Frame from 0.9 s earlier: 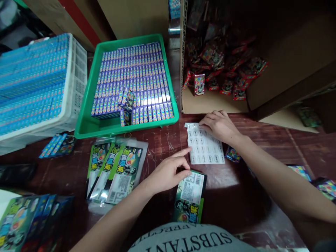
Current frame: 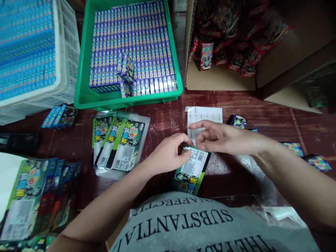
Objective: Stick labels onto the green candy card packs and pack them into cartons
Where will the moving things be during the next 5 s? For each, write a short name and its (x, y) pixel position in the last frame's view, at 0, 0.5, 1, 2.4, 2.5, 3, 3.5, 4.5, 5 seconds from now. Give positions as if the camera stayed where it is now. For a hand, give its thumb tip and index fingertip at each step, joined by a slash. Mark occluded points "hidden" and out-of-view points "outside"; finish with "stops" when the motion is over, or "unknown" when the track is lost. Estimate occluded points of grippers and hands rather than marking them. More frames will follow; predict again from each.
green candy card pack: (191, 170) (191, 173) (189, 170) (186, 182) (177, 188) (180, 179) (174, 182) (171, 188) (171, 186)
left hand: (190, 153)/(192, 148) (190, 153)/(192, 148) (189, 153)/(191, 147) (171, 172)/(167, 163) (182, 172)/(177, 157) (180, 161)/(176, 151) (171, 154)/(172, 150) (171, 163)/(171, 162) (172, 159)/(173, 156)
right hand: (200, 149)/(191, 133) (200, 155)/(193, 123) (200, 150)/(202, 152) (201, 162)/(215, 130) (194, 165)/(201, 128) (196, 159)/(219, 140) (188, 162)/(213, 136) (193, 161)/(205, 121) (178, 160)/(171, 141)

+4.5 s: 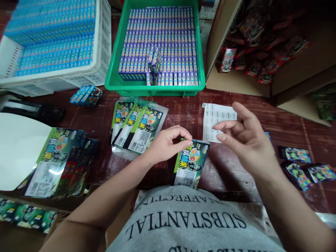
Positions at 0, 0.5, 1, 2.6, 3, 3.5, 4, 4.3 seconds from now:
green candy card pack: (191, 165) (190, 164) (185, 165) (170, 177) (13, 164) (26, 164) stops
green candy card pack: (145, 130) (145, 130) (145, 130) (145, 130) (145, 130) (146, 131) (141, 136) (150, 153)
left hand: (191, 144)/(191, 144) (191, 142)/(192, 140) (206, 131)/(201, 126) (163, 153)/(166, 148) (39, 185)/outside (144, 136)/(129, 119) (138, 132)/(140, 128) (153, 157)/(156, 139)
right hand: (218, 140)/(231, 108) (203, 138)/(194, 124) (214, 129)/(203, 111) (177, 151)/(169, 131) (39, 123)/(43, 120) (147, 111)/(146, 105) (147, 122)/(146, 110) (155, 139)/(161, 144)

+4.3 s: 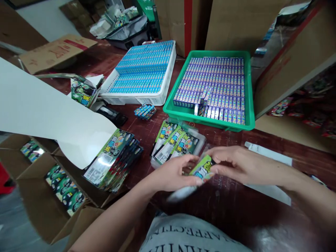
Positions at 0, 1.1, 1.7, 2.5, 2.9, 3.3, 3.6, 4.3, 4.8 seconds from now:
green candy card pack: (195, 177) (211, 160) (211, 160) (211, 160) (211, 160) (211, 160) (211, 160) (211, 160) (224, 172)
small blue candy box: hidden (145, 102) (186, 141) (261, 213) (254, 206) stops
small purple candy box: hidden (208, 106) (281, 198) (277, 221) (274, 218) stops
red candy packet: (285, 102) (285, 102) (285, 102) (285, 102) (285, 102) (290, 97) outside (293, 230) (299, 237)
left hand: (202, 183)/(204, 165) (151, 108)/(149, 104) (232, 168)/(243, 155) (261, 234)/(268, 197) (297, 142)/(309, 123) (302, 105)/(310, 95) outside outside/(305, 229) (202, 190)/(235, 179)
right hand: (214, 169)/(215, 174) (205, 110)/(215, 90) (266, 191)/(293, 191) (273, 249)/(281, 221) outside outside outside outside outside/(310, 216)

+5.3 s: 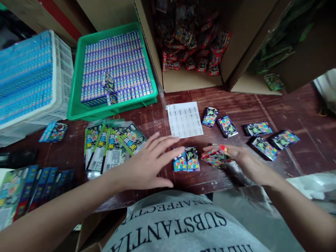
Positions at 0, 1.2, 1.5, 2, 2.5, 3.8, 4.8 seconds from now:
green candy card pack: (134, 142) (145, 149) (142, 170) (149, 177) (157, 172) (166, 166) (171, 158)
small blue candy box: (180, 162) (180, 162) (179, 162) (180, 173) hidden hidden hidden
small purple candy box: (192, 159) (192, 159) (190, 165) (191, 172) (187, 168) hidden hidden
red candy packet: (214, 155) (206, 158) (205, 150) (205, 150) hidden (187, 165) hidden
green candy packet: (226, 161) (218, 153) (216, 152) (216, 152) (216, 152) (196, 159) (176, 129)
left hand: (171, 185)/(183, 152) (139, 159)/(160, 148) (148, 183)/(153, 155) (160, 189)/(158, 160) (168, 185)/(166, 157) (174, 181)/(174, 154) (173, 154)/(160, 131)
right hand: (223, 151)/(207, 152) (207, 175)/(200, 146) (187, 179)/(181, 151) (189, 185)/(176, 166) (187, 184)/(176, 154) (194, 175)/(182, 156) (187, 148)/(188, 128)

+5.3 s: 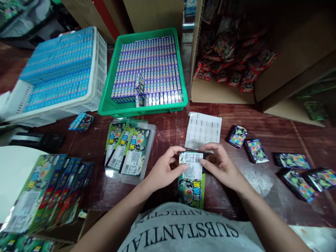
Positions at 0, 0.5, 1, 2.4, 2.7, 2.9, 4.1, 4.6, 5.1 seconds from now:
green candy card pack: (191, 178) (191, 175) (192, 175) (194, 164) (194, 164) (194, 167) (182, 177) (191, 181) (192, 182)
white label sheet: (204, 132) (204, 132) (204, 132) (204, 134) (198, 127) stops
left hand: (187, 168)/(185, 153) (185, 150)/(185, 144) (190, 150)/(189, 151) (200, 111)/(195, 121) (191, 119)/(186, 114) (193, 144)/(195, 143) (177, 155)/(180, 136) (188, 174)/(184, 157) (188, 173)/(187, 155)
right hand: (204, 164)/(207, 153) (206, 157)/(203, 151) (202, 151)/(202, 154) (203, 107)/(204, 95) (216, 107)/(223, 88) (213, 130)/(211, 112) (224, 172)/(245, 145) (216, 162)/(231, 139) (208, 163)/(223, 141)

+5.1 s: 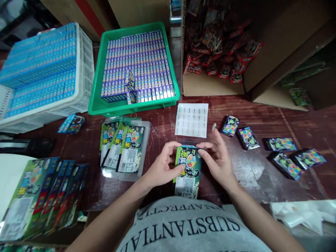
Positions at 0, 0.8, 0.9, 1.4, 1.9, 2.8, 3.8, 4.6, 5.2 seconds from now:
green candy card pack: (187, 172) (184, 174) (184, 176) (186, 177) (156, 181) (9, 208) stops
green candy card pack: (131, 148) (131, 148) (131, 148) (131, 148) (131, 148) (135, 149) (135, 159) (139, 149) (139, 149)
small purple candy box: hidden hidden hidden hidden hidden hidden hidden (124, 93) (195, 148)
small blue candy box: hidden hidden hidden hidden hidden hidden hidden (64, 127) (53, 126)
small clear sticker: (214, 127) (207, 123) (206, 123) hidden hidden hidden hidden hidden hidden
left hand: (184, 163)/(181, 147) (180, 149)/(180, 150) (180, 153)/(180, 152) (183, 155)/(184, 154) (143, 170)/(139, 152) (136, 155)/(119, 140) (125, 150)/(127, 147) (75, 128)/(73, 126) (96, 123)/(70, 116)
right hand: (202, 153)/(214, 130) (196, 149)/(209, 124) (197, 151)/(208, 125) (193, 157)/(194, 155) (165, 151)/(166, 144) (133, 135)/(134, 129) (127, 147)/(131, 136) (121, 93)/(111, 68) (196, 159)/(198, 130)

